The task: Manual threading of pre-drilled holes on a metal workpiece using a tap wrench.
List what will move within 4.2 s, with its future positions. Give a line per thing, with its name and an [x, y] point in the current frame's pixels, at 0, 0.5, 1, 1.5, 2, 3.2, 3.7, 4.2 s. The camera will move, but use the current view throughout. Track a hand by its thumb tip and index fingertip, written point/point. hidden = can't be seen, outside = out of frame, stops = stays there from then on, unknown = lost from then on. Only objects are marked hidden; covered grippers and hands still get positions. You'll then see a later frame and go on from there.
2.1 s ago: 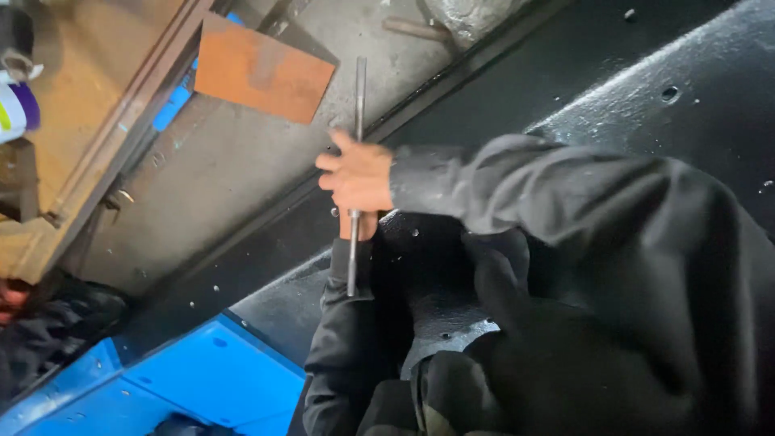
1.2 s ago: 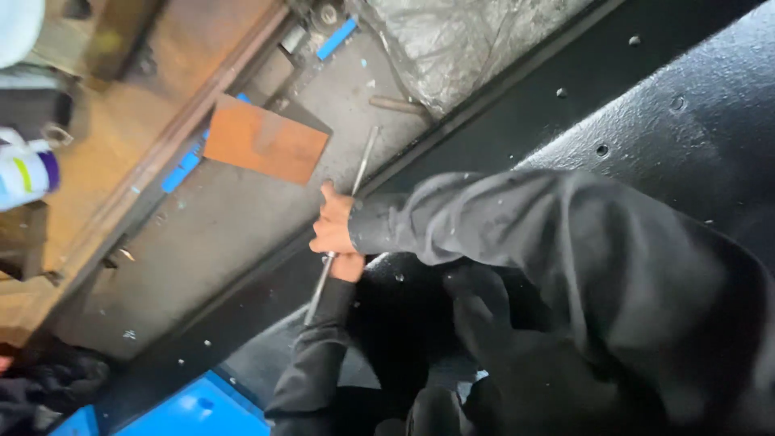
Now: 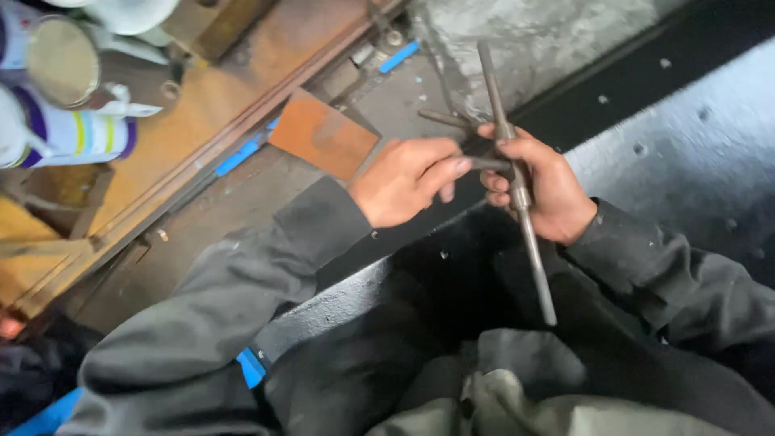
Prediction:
steel tap wrench with tap: [512, 167] [750, 79] [657, 36] [632, 56] [622, 68] [614, 80] [613, 77] [605, 79]
left hand: [463, 168]/[452, 181] [458, 90]/[475, 68] [532, 136]/[531, 128] [565, 124]/[553, 113] [615, 80]/[602, 72] [609, 97]/[603, 92] [608, 93]/[609, 86] [613, 91]/[610, 83]
right hand: [502, 147]/[482, 135] [699, 65]/[692, 93] [635, 65]/[630, 40] [627, 75]/[612, 58] [611, 81]/[613, 63] [587, 84]/[598, 71] [628, 83]/[617, 74] [631, 80]/[623, 78]

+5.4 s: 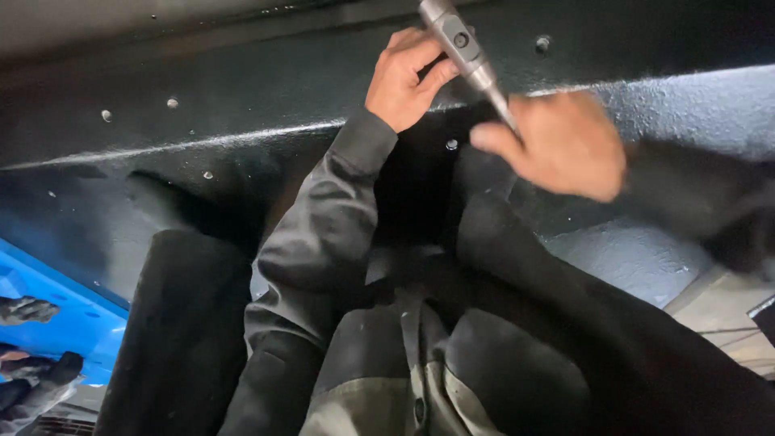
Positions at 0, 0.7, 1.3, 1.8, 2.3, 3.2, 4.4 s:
left hand: [460, 68]/[461, 47] [396, 107]/[418, 116] [675, 177]/[650, 126] [381, 130]/[376, 109] unknown
right hand: [478, 120]/[528, 102] [550, 179]/[575, 136] outside outside [494, 151]/[502, 143] [518, 54]/[573, 47] [302, 7]/outside

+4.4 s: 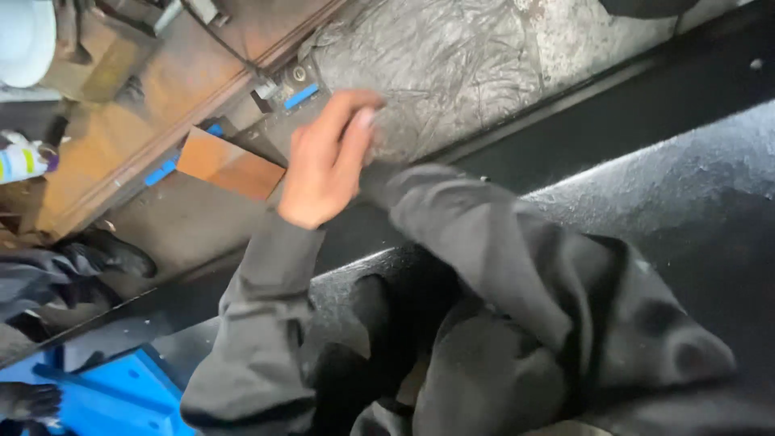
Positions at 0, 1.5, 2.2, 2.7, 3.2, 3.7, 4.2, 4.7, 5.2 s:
left hand: [358, 113]/[368, 102] [404, 208]/[404, 182] [426, 197]/[430, 183] [424, 194]/[428, 187] [427, 198]/[429, 186] [427, 195]/[427, 169] [428, 194]/[430, 188] [424, 196]/[428, 181] [422, 197]/[426, 179]
right hand: [337, 189]/[343, 175] [400, 205]/[431, 181] [408, 179]/[446, 171] [389, 186]/[391, 167] [411, 194]/[393, 169] [422, 198]/[405, 163] [400, 188]/[388, 171] [412, 207]/[388, 204] [407, 197]/[376, 192]

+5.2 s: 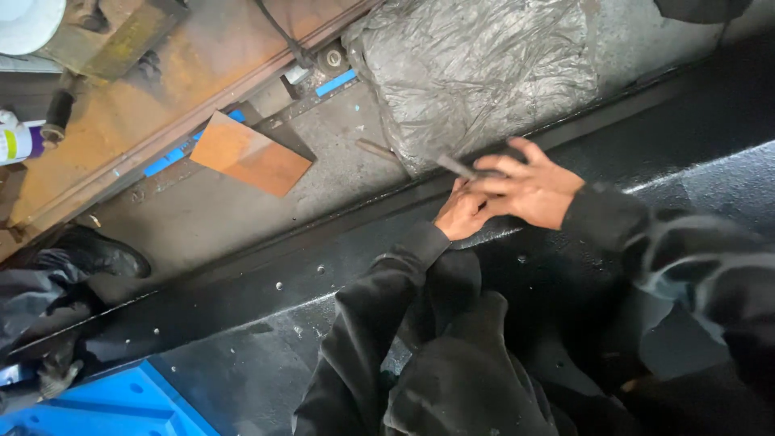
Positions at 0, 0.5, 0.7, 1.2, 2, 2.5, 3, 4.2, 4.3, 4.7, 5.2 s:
steel tap wrench with tap: [494, 188] [504, 187] [520, 181] [675, 200] [582, 167] [573, 164] [581, 176] [579, 171] [577, 169] stops
left hand: [499, 208]/[505, 191] [501, 205]/[504, 194] [498, 193]/[499, 178] [487, 173]/[478, 142] [515, 173]/[515, 159] [562, 187]/[566, 170] [570, 187]/[570, 179] [568, 191]/[571, 183] [572, 186]/[574, 177] stops
right hand: [507, 209]/[473, 203] [498, 194]/[478, 182] [509, 183]/[502, 180] [643, 203]/[657, 164] [573, 177]/[570, 155] [565, 177]/[580, 143] [604, 177]/[571, 157] [552, 164]/[596, 173] [583, 158]/[625, 168] [595, 170]/[570, 136] [572, 87]/[551, 76]

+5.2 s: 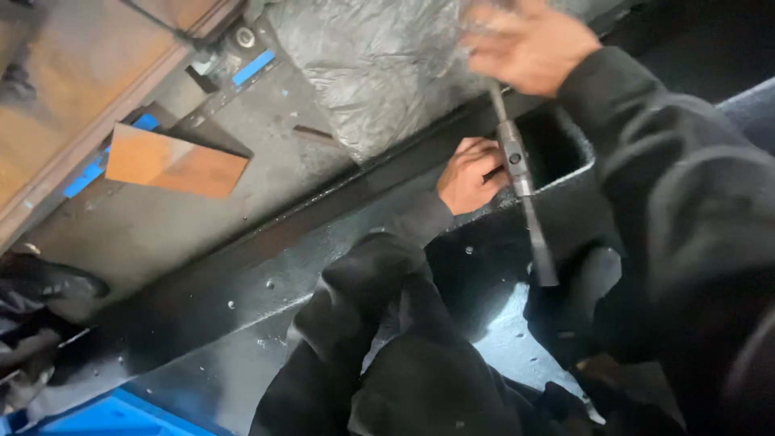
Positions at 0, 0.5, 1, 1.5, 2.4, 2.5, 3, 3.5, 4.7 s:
left hand: [510, 175]/[513, 160] [512, 171]/[524, 159] [511, 171]/[511, 148] [510, 172]/[512, 156] [381, 173]/[376, 170] [380, 170]/[374, 173] [374, 172]/[370, 170] [375, 172]/[370, 176] [362, 175]/[357, 183]
right hand: [504, 60]/[480, 48] [517, 291]/[510, 280] [419, 84]/[416, 83] [579, 281]/[553, 258] [598, 212]/[617, 220] [535, 253]/[542, 260] [429, 195]/[422, 207] [554, 207]/[537, 227] [490, 207]/[489, 236]

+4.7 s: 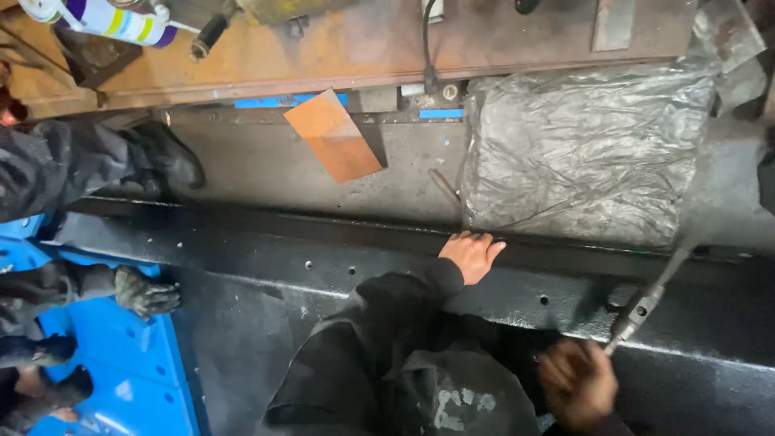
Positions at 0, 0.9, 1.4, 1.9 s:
steel tap wrench with tap: [639, 311] [633, 314] [607, 303] [613, 303]
left hand: [502, 245]/[488, 247] [495, 249]/[480, 250] [497, 241]/[482, 244] [486, 246]/[484, 241]
right hand: [588, 338]/[573, 359] [623, 368]/[600, 405] [679, 201]/[675, 204] [673, 370]/[660, 370]

